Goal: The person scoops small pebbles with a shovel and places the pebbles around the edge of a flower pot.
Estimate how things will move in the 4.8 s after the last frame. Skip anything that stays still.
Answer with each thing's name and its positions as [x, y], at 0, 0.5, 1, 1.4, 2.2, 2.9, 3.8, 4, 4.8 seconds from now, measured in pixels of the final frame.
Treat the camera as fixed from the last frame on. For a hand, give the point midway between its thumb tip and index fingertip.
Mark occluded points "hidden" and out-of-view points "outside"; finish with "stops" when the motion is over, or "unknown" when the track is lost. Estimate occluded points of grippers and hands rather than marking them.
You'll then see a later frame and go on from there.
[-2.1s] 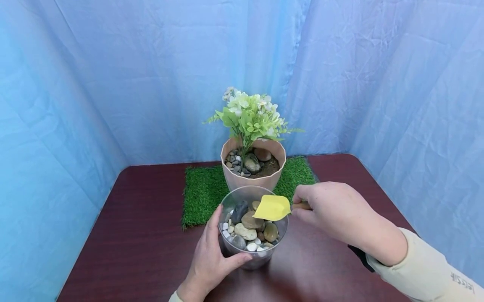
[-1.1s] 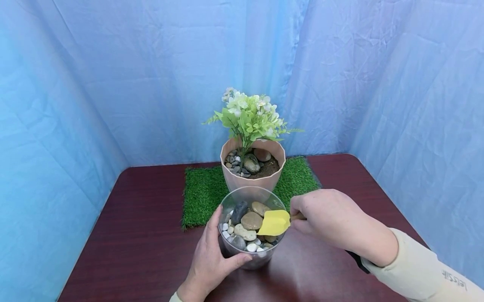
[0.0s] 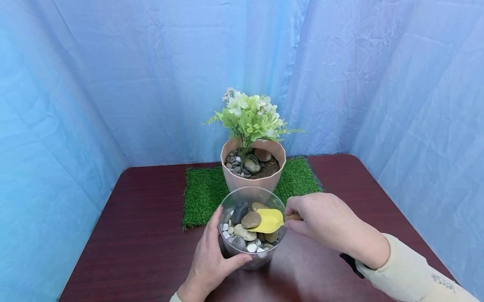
small yellow shovel with wooden handle: [270, 221] [269, 220] [265, 220] [261, 218] [258, 216] [257, 214] [263, 197] [265, 189] [274, 167]
flat round brown pebble: [251, 220] [251, 220] [249, 219] [245, 217] [241, 215] [240, 212] [245, 192] [246, 184] [260, 162]
right hand: [290, 220] [289, 221] [283, 223] [281, 224] [277, 224] [278, 223] [284, 208] [285, 200] [287, 173]

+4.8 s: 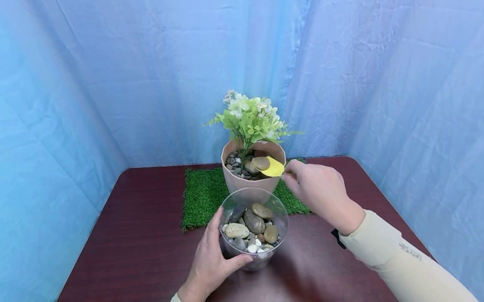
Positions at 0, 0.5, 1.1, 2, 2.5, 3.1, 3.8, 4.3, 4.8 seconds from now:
small yellow shovel with wooden handle: [275, 169] [274, 164] [274, 164] [273, 161] [276, 162] [275, 172] [267, 200] [263, 209] [261, 213]
right hand: [287, 174] [285, 168] [286, 168] [290, 166] [295, 170] [304, 183] [298, 204] [286, 214] [287, 215]

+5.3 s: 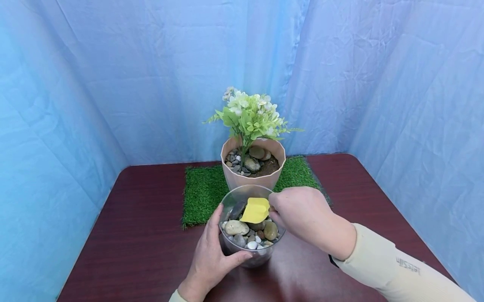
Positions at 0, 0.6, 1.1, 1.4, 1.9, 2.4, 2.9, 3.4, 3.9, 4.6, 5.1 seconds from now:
small yellow shovel with wooden handle: [257, 210] [255, 210] [251, 211] [250, 211] [248, 213] [247, 213] [248, 212] [247, 214] [247, 215] [254, 207] [262, 186]
dark gray oval pebble: [237, 211] [237, 211] [236, 210] [235, 210] [233, 209] [231, 209] [230, 208] [230, 211] [230, 212] [234, 203] [244, 179]
right hand: [282, 208] [278, 207] [272, 211] [272, 212] [271, 216] [265, 218] [266, 218] [266, 219] [266, 219] [273, 214] [282, 196]

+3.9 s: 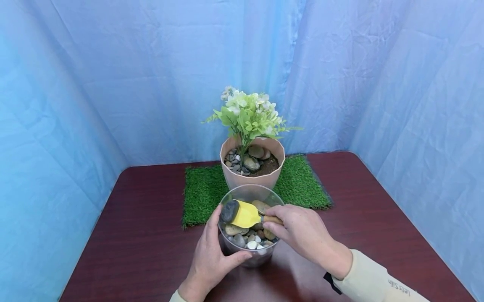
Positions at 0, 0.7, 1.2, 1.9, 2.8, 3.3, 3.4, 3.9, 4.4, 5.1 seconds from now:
small yellow shovel with wooden handle: [247, 215] [253, 207] [261, 185] [281, 169] [292, 160] [293, 158] [293, 159] [293, 157] stops
dark gray oval pebble: [229, 211] [234, 203] [243, 178] [266, 162] [279, 154] [280, 154] [280, 153] [280, 153] [280, 153] [272, 163]
right hand: [266, 219] [273, 214] [281, 195] [297, 178] [305, 167] [305, 165] [305, 164] [308, 163] [311, 163] [312, 163]

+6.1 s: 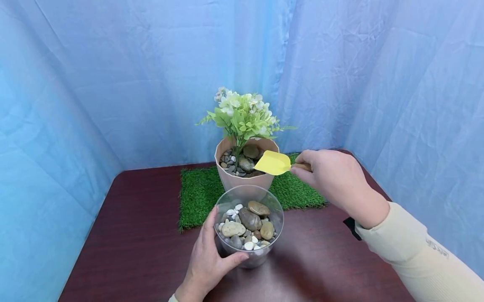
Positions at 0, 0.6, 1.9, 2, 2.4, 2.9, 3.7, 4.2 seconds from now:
small yellow shovel with wooden handle: [275, 164] [267, 187] [260, 215] [260, 215] [257, 216] [255, 217] [252, 216] [248, 218]
right hand: [296, 169] [293, 191] [285, 210] [285, 211] [284, 211] [278, 213] [273, 211] [266, 213]

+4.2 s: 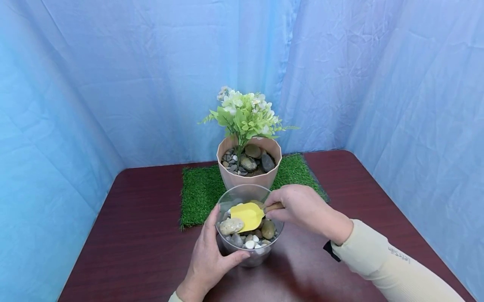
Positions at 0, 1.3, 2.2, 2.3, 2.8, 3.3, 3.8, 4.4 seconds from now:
small yellow shovel with wooden handle: [249, 216] [246, 215] [255, 177] [256, 171] [253, 164] [245, 166] [240, 167] [238, 168]
cream oblong pebble: [231, 226] [231, 216] [241, 173] [243, 166] [241, 159] [235, 162] [231, 161] [227, 160]
right hand: [267, 212] [264, 214] [272, 182] [273, 177] [265, 169] [255, 167] [250, 168] [251, 169]

